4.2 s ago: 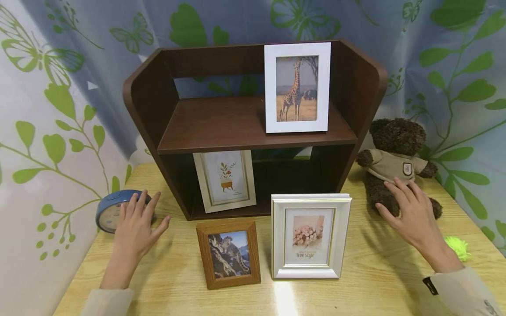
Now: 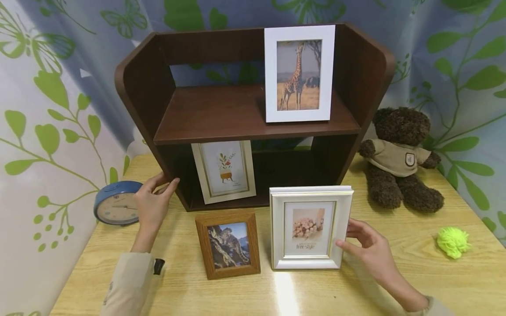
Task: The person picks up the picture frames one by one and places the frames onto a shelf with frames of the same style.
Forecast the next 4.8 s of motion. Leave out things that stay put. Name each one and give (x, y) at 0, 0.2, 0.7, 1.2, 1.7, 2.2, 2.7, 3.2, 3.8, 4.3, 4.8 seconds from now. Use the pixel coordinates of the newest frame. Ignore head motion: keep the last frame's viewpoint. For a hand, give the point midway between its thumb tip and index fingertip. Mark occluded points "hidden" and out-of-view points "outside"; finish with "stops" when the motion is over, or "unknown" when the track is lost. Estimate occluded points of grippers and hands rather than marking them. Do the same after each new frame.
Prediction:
white and gold picture frame with pink flowers: (308, 228) (306, 229) (304, 227) (304, 219) (305, 204) (303, 193) (300, 183) (294, 175) (292, 172) (287, 172) (287, 170)
right hand: (334, 228) (335, 228) (333, 224) (334, 218) (333, 205) (331, 195) (327, 184) (320, 176) (316, 173) (312, 172) (311, 169)

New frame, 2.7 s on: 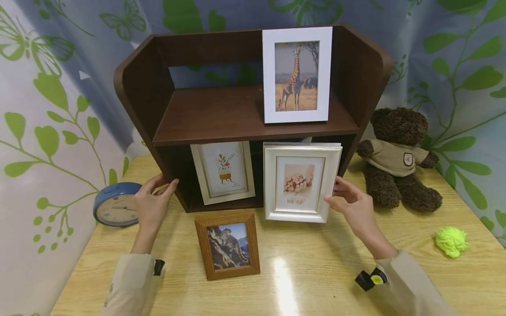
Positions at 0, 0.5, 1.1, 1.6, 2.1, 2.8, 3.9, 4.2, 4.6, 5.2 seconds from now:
white and gold picture frame with pink flowers: (299, 183) (293, 176) (291, 172) (286, 172) stops
right hand: (326, 184) (318, 176) (315, 174) (311, 173) (309, 169) (309, 167) (309, 165) (310, 166) (310, 167) (311, 170)

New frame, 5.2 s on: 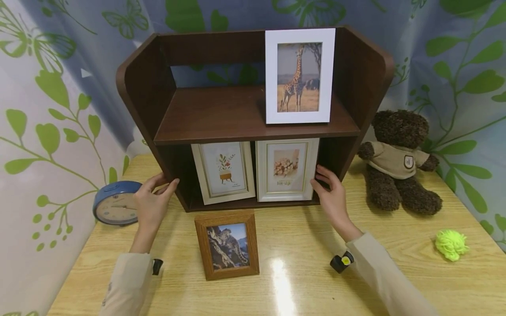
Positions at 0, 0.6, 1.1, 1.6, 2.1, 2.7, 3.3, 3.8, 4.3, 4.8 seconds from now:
brown wooden picture frame with leopard photo: (228, 246) (228, 246) (228, 246) (228, 246) (228, 246) (228, 246) (227, 247) (229, 244) (230, 237) (231, 225)
left hand: (178, 175) (178, 175) (178, 176) (171, 183) (179, 206) (203, 225) (210, 238) (210, 236) (210, 230) (209, 220)
right hand: (312, 171) (320, 178) (335, 178) (343, 174) (338, 169) stops

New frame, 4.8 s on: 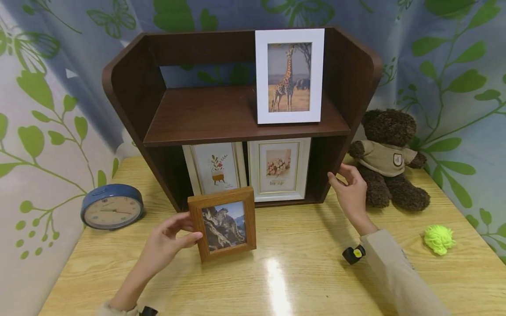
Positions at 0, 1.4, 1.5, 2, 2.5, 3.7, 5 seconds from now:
brown wooden picture frame with leopard photo: (224, 226) (199, 147) (194, 137) (192, 101) (197, 87) (208, 83) (208, 83)
left hand: (201, 222) (162, 148) (158, 139) (159, 106) (168, 88) (182, 80) (177, 105)

